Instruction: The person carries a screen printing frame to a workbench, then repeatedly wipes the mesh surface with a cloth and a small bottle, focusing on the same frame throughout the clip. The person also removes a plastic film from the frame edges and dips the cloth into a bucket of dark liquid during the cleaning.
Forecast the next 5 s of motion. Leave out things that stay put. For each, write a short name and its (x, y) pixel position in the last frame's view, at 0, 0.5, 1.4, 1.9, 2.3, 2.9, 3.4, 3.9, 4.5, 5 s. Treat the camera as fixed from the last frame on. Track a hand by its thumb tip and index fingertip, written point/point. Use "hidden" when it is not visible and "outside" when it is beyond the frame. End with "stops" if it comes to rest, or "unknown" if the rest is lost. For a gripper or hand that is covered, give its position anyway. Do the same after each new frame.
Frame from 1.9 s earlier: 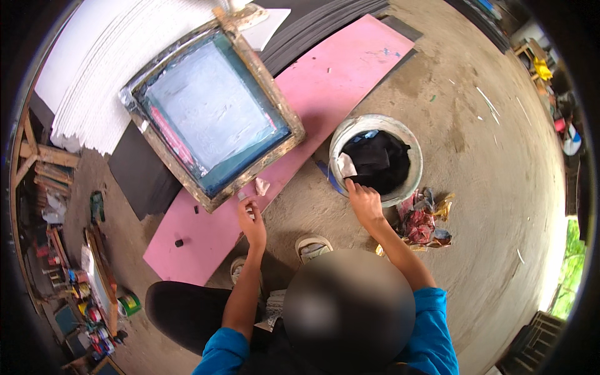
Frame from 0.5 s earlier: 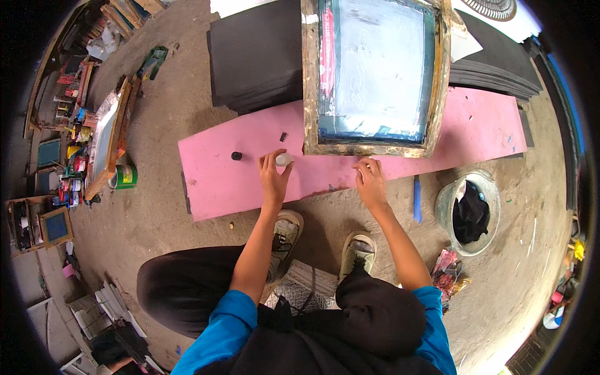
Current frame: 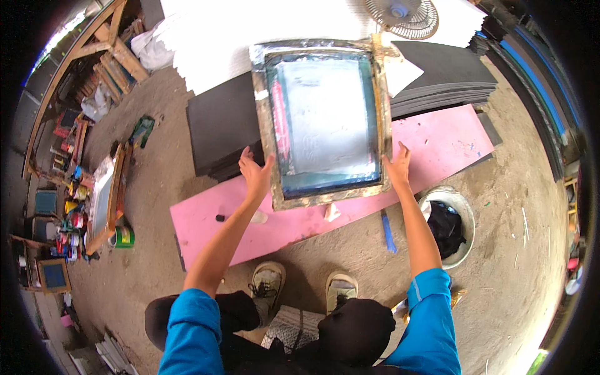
wooden screen printing frame: (323, 122) (335, 114) (305, 66) (323, 75) (351, 79) (389, 104) (329, 128) (324, 128) (322, 119) (319, 107)
left hand: (269, 157)/(248, 149) (286, 156)/(267, 146) (231, 119)/(250, 123) (247, 125)/(259, 126) (262, 133)/(265, 127) (291, 140)/(283, 132) (254, 88)/(254, 83) (255, 95)/(255, 90) (267, 99)/(249, 85) (274, 154)/(259, 130)
right hand: (382, 155)/(398, 141) (394, 149)/(403, 145) (329, 126)/(360, 93) (302, 167)/(298, 128) (322, 147)/(327, 105) (436, 36)/outside (349, 80)/(345, 44) (337, 47)/(345, 46) (466, 37)/(471, 27) (378, 144)/(394, 127)

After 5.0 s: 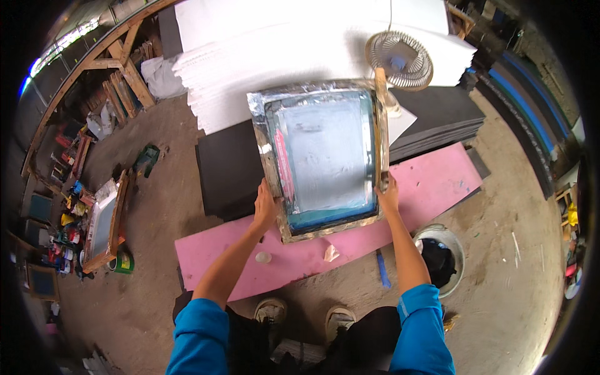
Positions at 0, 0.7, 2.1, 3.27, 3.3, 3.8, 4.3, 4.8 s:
wooden screen printing frame: (323, 157) (317, 170) stops
small clear plastic bottle: (263, 257) (263, 257) (310, 225) (345, 233) (344, 234) (270, 236) (275, 236) (275, 236)
small white cloth: (331, 253) (331, 253) (330, 219) (354, 234) (353, 234) (315, 227) (335, 214) (370, 163)
left hand: (280, 198)/(266, 175) (279, 219)/(264, 191) (320, 235)/(313, 219) (338, 242)/(335, 232) (338, 242)/(334, 232) (282, 238)/(276, 229) (283, 242)/(276, 218) (297, 203)/(301, 179)
right hand: (374, 188)/(389, 172) (337, 238)/(339, 227) (339, 214)/(337, 212) (362, 236)/(356, 232) (362, 235)/(356, 231) (328, 224)/(321, 226) (342, 211)/(342, 208) (375, 161)/(376, 159)

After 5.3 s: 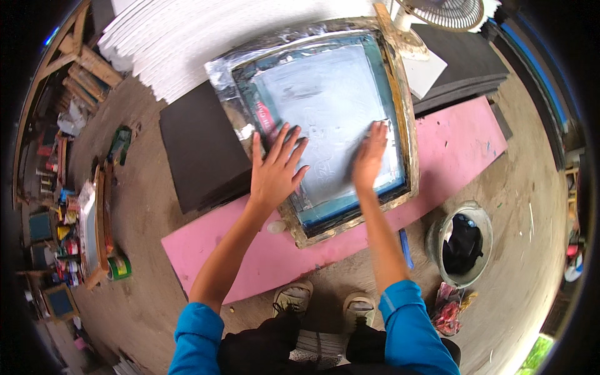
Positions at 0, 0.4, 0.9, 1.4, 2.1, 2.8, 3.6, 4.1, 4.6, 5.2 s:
wooden screen printing frame: (319, 127) (319, 127) (319, 127) (319, 127) (319, 127) (319, 127) (324, 131) (325, 131) (434, 137) (438, 146)
small white cloth: (382, 126) (374, 124) (294, 156) (389, 123) (392, 128) (383, 114) (342, 157) (411, 112) (472, 140) (445, 154)
left hand: (307, 167)/(305, 142) (299, 162)/(301, 143) (284, 159)/(294, 143) (280, 161)/(293, 150) (280, 162)/(294, 155) (275, 164)/(293, 156) (272, 161)/(270, 141) (269, 146)/(238, 129) (382, 143)/(351, 108) (373, 146)/(362, 113)
right hand: (359, 144)/(373, 126) (339, 143)/(366, 124) (305, 176)/(307, 144) (348, 148)/(377, 127) (343, 156)/(368, 132) (336, 143)/(357, 117) (342, 180)/(340, 159) (415, 113)/(414, 107) (474, 139)/(477, 131) (455, 152)/(456, 147)

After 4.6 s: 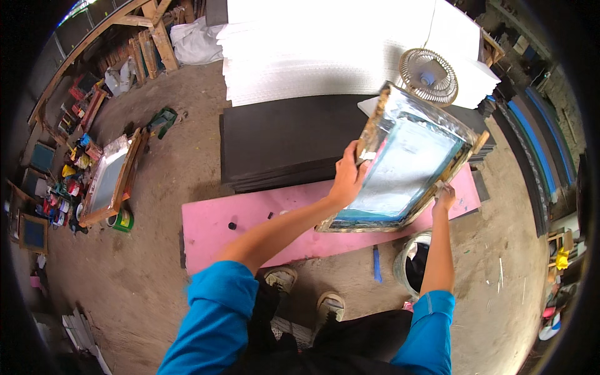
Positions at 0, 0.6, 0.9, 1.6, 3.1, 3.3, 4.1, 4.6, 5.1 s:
wooden screen printing frame: (401, 167) (403, 171) (387, 168) (358, 166) (352, 167) stops
small clear plastic bottle: (286, 214) (286, 214) hidden hidden (339, 203) (339, 205) (292, 210) stops
small white cloth: (441, 187) (410, 181) (390, 180) (362, 178) (349, 207) (348, 209) (392, 160) (333, 175) (380, 166)
left hand: (368, 161)/(356, 141) (364, 158)/(362, 145) (335, 154)/(330, 140) (323, 158)/(303, 142) (336, 211)/(337, 196) (334, 212)/(335, 199) (290, 177)/(280, 163) (317, 164)/(305, 138) (316, 164)/(303, 138)
right hand: (442, 186)/(446, 180) (415, 179)/(418, 178) (400, 174)/(398, 177) (363, 174)/(366, 172) (361, 206)/(353, 203) (359, 208)/(352, 206) (378, 167)/(392, 159) (327, 195)/(338, 172) (345, 182)/(356, 167)

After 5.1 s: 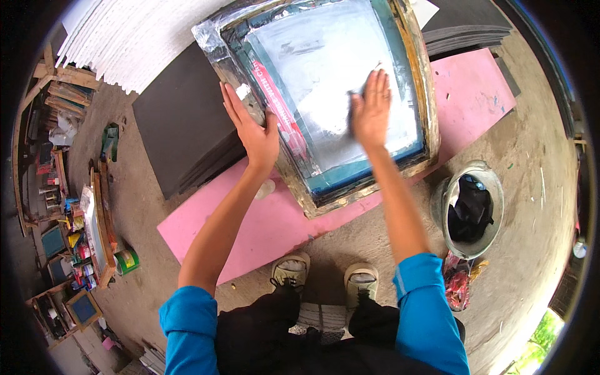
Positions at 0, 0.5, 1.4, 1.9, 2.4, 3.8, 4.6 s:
small white cloth: (377, 75) (303, 127) (394, 106) (318, 130) (403, 94) (324, 147) (355, 178)
left hand: (269, 111)/(225, 86) (264, 113)/(224, 86) (265, 115)/(241, 82) (264, 114)/(243, 81) (267, 115)/(245, 81) (279, 112)/(254, 80) (444, 207)/(451, 197)
right hand: (329, 116)/(337, 88) (315, 151)/(313, 120) (361, 125)/(385, 107) (309, 164)/(317, 131) (358, 124)/(366, 101) (317, 181)/(316, 155) (468, 213)/(476, 208)

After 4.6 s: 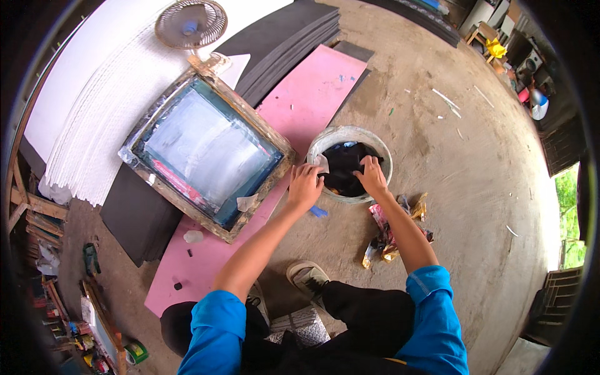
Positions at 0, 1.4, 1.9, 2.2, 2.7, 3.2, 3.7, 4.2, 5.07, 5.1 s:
blue utility knife: (318, 211) (303, 200) (309, 218) (280, 193) (286, 159) (308, 149) (306, 156) (295, 151) (266, 180) (266, 180)
black cloth strip: (343, 172) (249, 211) (250, 212) (237, 185) (254, 171) (268, 170) (267, 170) (238, 198) stops
left hand: (321, 179)/(321, 168) (258, 218)/(253, 210) (258, 210)/(256, 211) (226, 188)/(243, 206) (262, 196)/(237, 180) (270, 175)/(261, 169) (268, 174)/(252, 164) (229, 167)/(233, 154) (240, 186)/(241, 167) (241, 188)/(242, 168)
right hand: (358, 170)/(362, 162) (308, 214)/(306, 207) (297, 214)/(299, 208) (262, 173)/(258, 177) (244, 169)/(269, 150) (271, 158)/(285, 145) (271, 155)/(289, 144) (274, 157)/(277, 154) (262, 188)/(273, 181) (262, 188)/(273, 182)

